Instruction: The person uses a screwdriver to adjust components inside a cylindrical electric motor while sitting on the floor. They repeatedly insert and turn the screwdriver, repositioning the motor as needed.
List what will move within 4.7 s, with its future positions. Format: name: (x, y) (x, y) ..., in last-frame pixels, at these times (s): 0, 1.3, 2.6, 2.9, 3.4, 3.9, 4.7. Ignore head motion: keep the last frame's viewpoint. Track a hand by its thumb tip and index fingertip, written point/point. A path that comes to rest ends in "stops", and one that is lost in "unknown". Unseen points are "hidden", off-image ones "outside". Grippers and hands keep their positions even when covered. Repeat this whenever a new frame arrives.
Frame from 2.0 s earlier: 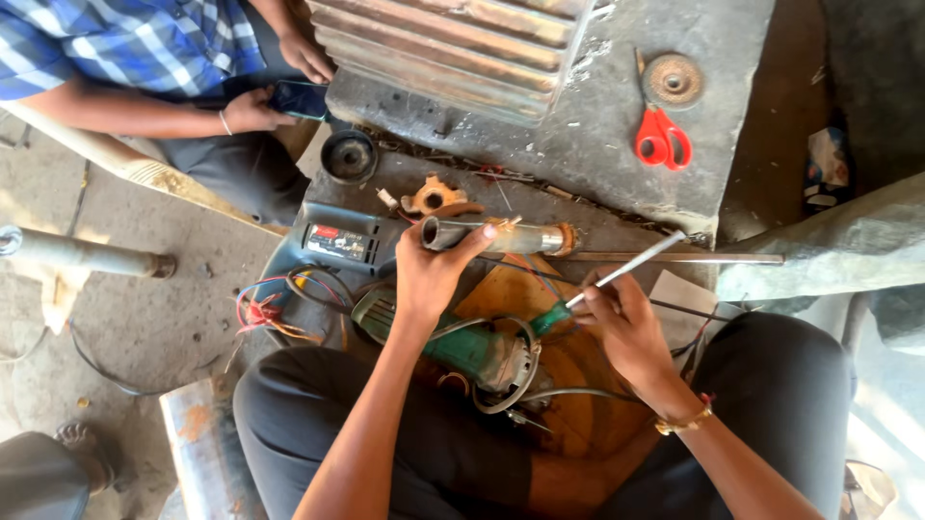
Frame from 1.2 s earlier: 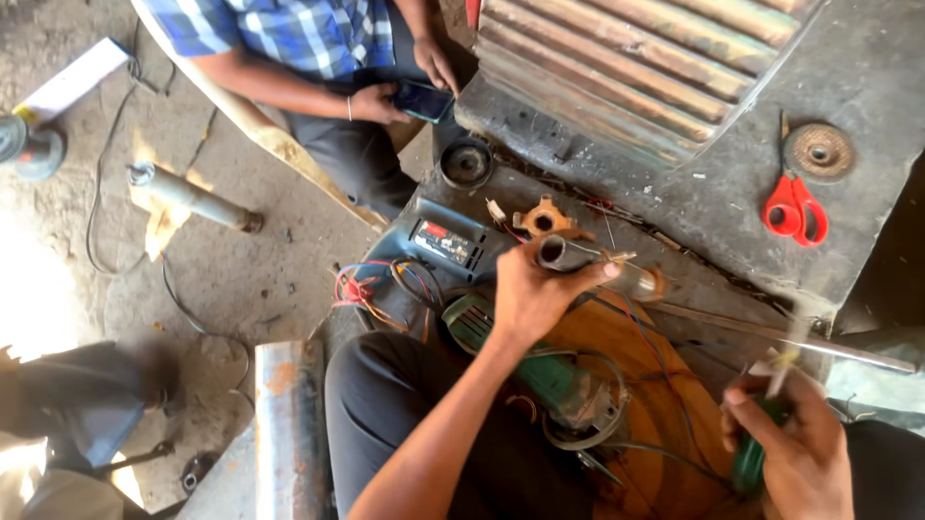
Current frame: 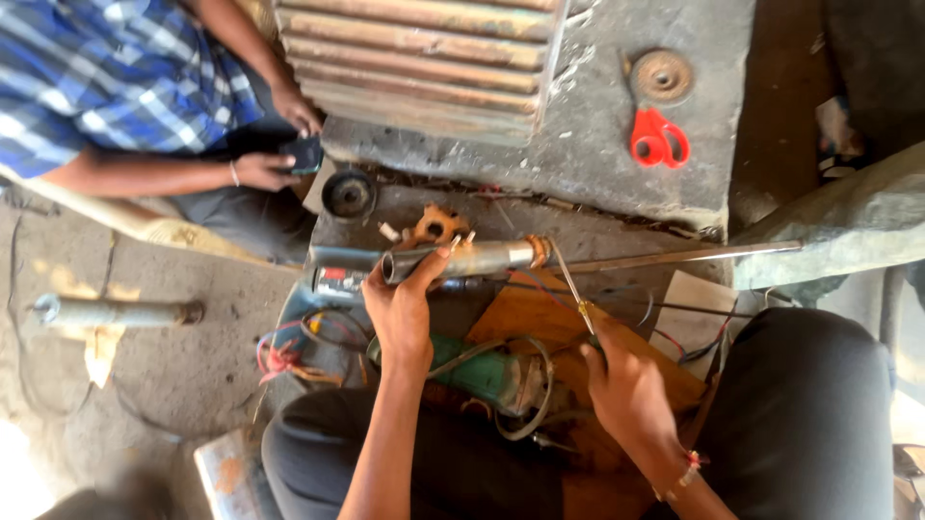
metal cylinder with threaded end: (465, 260) (478, 266) (488, 261) (489, 258) (488, 252) (487, 247) (488, 244)
green-handled screwdriver: (588, 321) (580, 277) (585, 264) (586, 262) (593, 248) (571, 259) (590, 248)
left hand: (442, 253)/(433, 239) (456, 263)/(446, 244) (468, 261)/(459, 243) (467, 260)/(459, 241) (466, 254)/(457, 238) (462, 239)/(454, 237) (461, 228)/(456, 247)
right hand: (583, 347)/(594, 316) (578, 294)/(589, 269) (578, 287)/(592, 262) (578, 289)/(589, 263) (580, 279)/(594, 251) (571, 284)/(582, 258) (579, 277)/(598, 250)

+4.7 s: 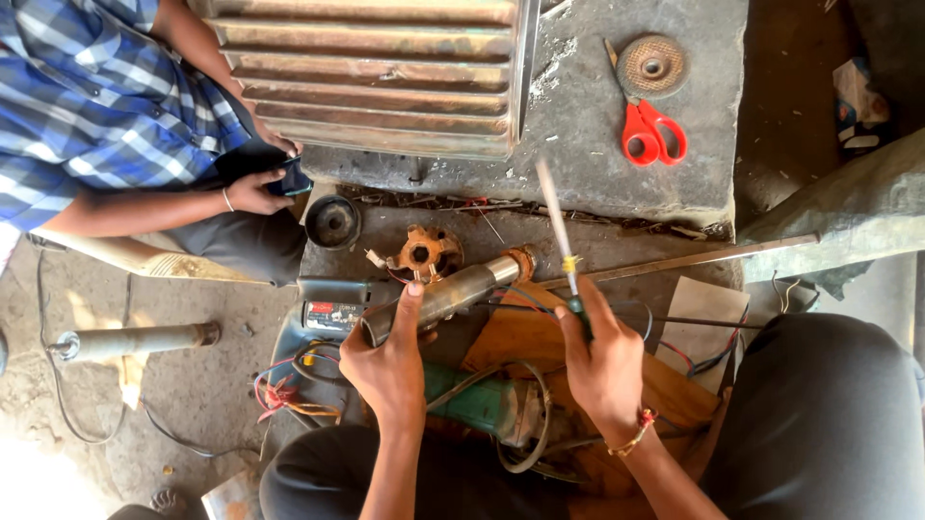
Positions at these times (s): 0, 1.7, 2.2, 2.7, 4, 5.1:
metal cylinder with threaded end: (448, 296) (447, 303) (451, 309) (460, 307) (497, 334) (482, 331)
green-handled screwdriver: (572, 280) hidden hidden (614, 276) (734, 380) (666, 392)
left hand: (412, 283)/(414, 299) (437, 283)/(422, 305) (441, 288)/(425, 312) (467, 297)/(442, 288) (498, 336)/(480, 298) (479, 316)/(450, 299)

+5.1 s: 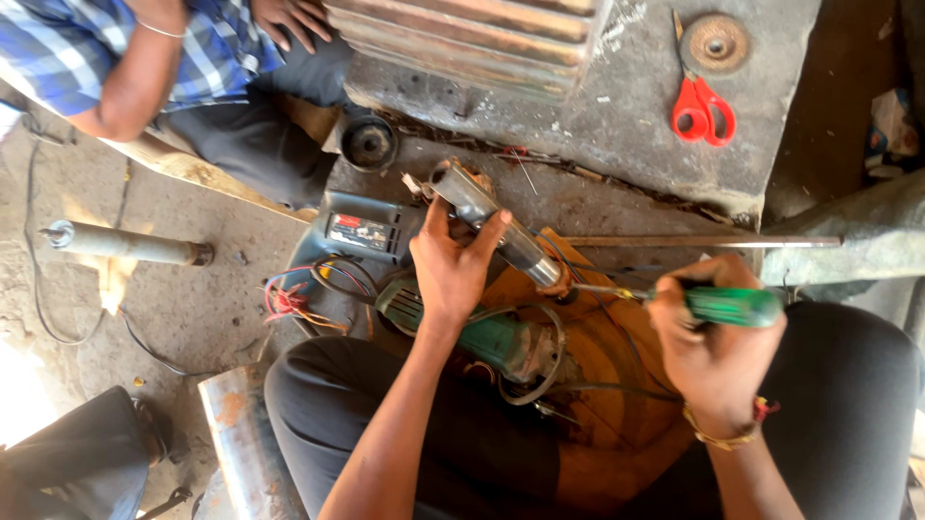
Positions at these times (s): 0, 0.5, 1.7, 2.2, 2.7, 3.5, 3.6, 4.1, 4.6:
metal cylinder with threaded end: (500, 231) (496, 233) (492, 230) (494, 228) (489, 225) stops
green-handled screwdriver: (668, 299) (696, 302) (693, 311) (631, 304) (676, 325) (622, 318) (638, 324) (638, 324) (633, 307)
left hand: (502, 213)/(475, 196) (497, 211)/(475, 198) (496, 211)/(472, 198) (491, 212)/(471, 205) (488, 206)/(466, 208) (483, 201)/(458, 198) (483, 203)/(458, 208) stops
right hand: (668, 284)/(675, 292) (695, 282)/(703, 283) (677, 296)/(692, 291) (631, 287)/(647, 286) (646, 301)/(647, 298) (608, 310)/(631, 309) (617, 303)/(637, 302) (611, 306)/(631, 302) (630, 300)/(647, 297)

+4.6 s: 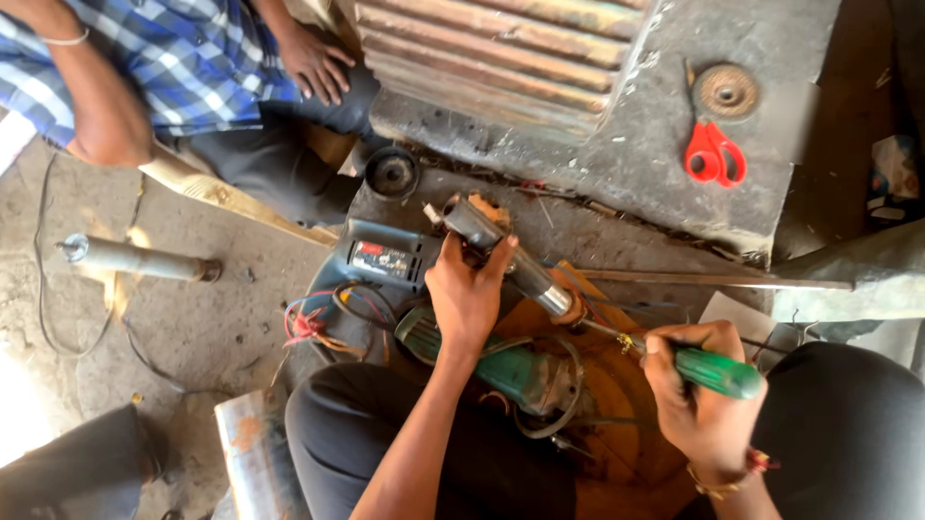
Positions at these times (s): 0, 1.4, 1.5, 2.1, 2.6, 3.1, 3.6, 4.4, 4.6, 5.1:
metal cylinder with threaded end: (513, 261) (513, 251) (516, 251) (502, 261) (534, 273) (532, 274) (534, 271) (524, 265) stops
green-handled screwdriver: (665, 354) (664, 346) (631, 343) (679, 308) (718, 336) (691, 348) (672, 337) (690, 341) (689, 333) (692, 332)
left hand: (510, 238)/(486, 245) (510, 229)/(487, 236) (511, 228)/(490, 229) (492, 228)/(480, 221) (553, 255)/(527, 245) (552, 256)/(528, 251) (550, 255)/(527, 251) (538, 245)/(513, 246) stops
right hand: (662, 346)/(679, 344) (640, 330)/(655, 328) (617, 329)/(638, 328) (675, 313)/(683, 298) (763, 312)/(741, 361) (686, 337)/(671, 335) (670, 323)/(666, 334) (686, 324)/(677, 355) (692, 322)/(680, 346) (690, 320)/(685, 366)

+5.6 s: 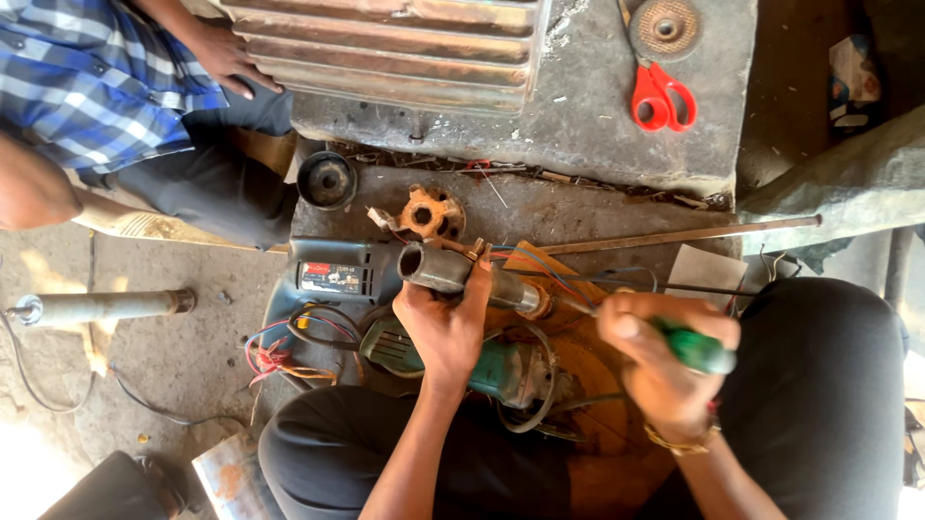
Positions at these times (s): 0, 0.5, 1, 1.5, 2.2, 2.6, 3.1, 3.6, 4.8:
metal cylinder with threaded end: (474, 280) (470, 284) (467, 284) (440, 313) (445, 313) (488, 415) (499, 424) (508, 424) (513, 424)
green-handled screwdriver: (643, 329) (644, 330) (644, 325) (657, 335) (599, 310) (680, 465) (667, 470) (663, 465) (667, 458)
left hand: (480, 262)/(467, 260) (473, 275)/(461, 256) (464, 273)/(453, 253) (416, 282)/(386, 295) (513, 322)/(523, 285) (587, 401)/(587, 346) (601, 425)/(601, 361) (588, 409)/(605, 361) (597, 410)/(609, 358)
right hand: (627, 322)/(623, 320) (632, 325)/(641, 350) (627, 316)/(645, 347) (666, 401)/(655, 335) (591, 346)/(564, 280) (666, 455)/(658, 398) (654, 465)/(651, 412) (652, 467)/(649, 412) (653, 457)/(646, 406)

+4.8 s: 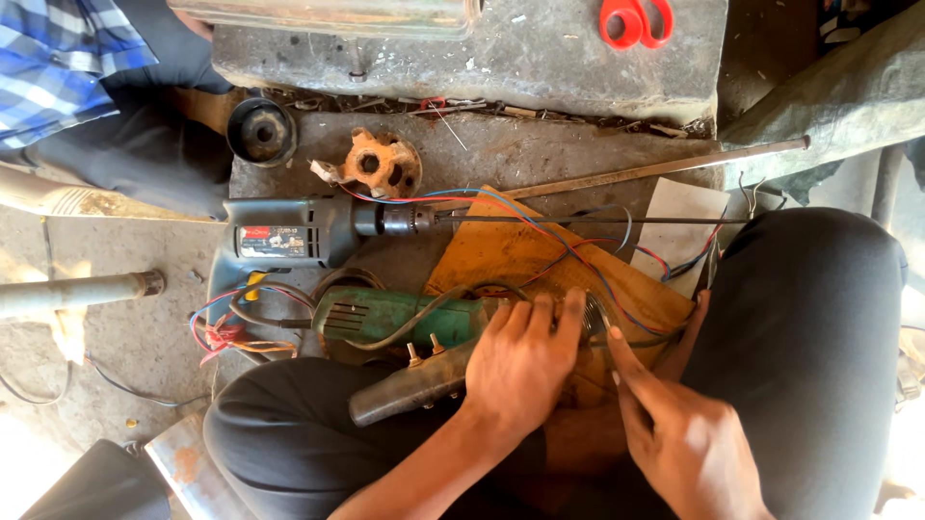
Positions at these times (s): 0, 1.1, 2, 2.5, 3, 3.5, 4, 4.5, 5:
green-handled screwdriver: (636, 387) (650, 386) (645, 405) (645, 399) (638, 396) (646, 408) (655, 409) (642, 417) (646, 401)
left hand: (562, 344)/(571, 286) (555, 339)/(550, 292) (570, 356)/(554, 289) (568, 335)/(545, 287) (558, 337)/(543, 287) (565, 341)/(543, 286) (569, 344)/(552, 289) (569, 324)/(541, 284) (540, 334)/(540, 286)
right hand: (622, 388)/(613, 335) (632, 391)/(624, 340) (617, 385)/(600, 312) (612, 378)/(599, 314) (599, 347)/(596, 302) (602, 342)/(595, 306) (597, 332)/(575, 291) (596, 350)/(588, 318) (590, 332)/(579, 292)

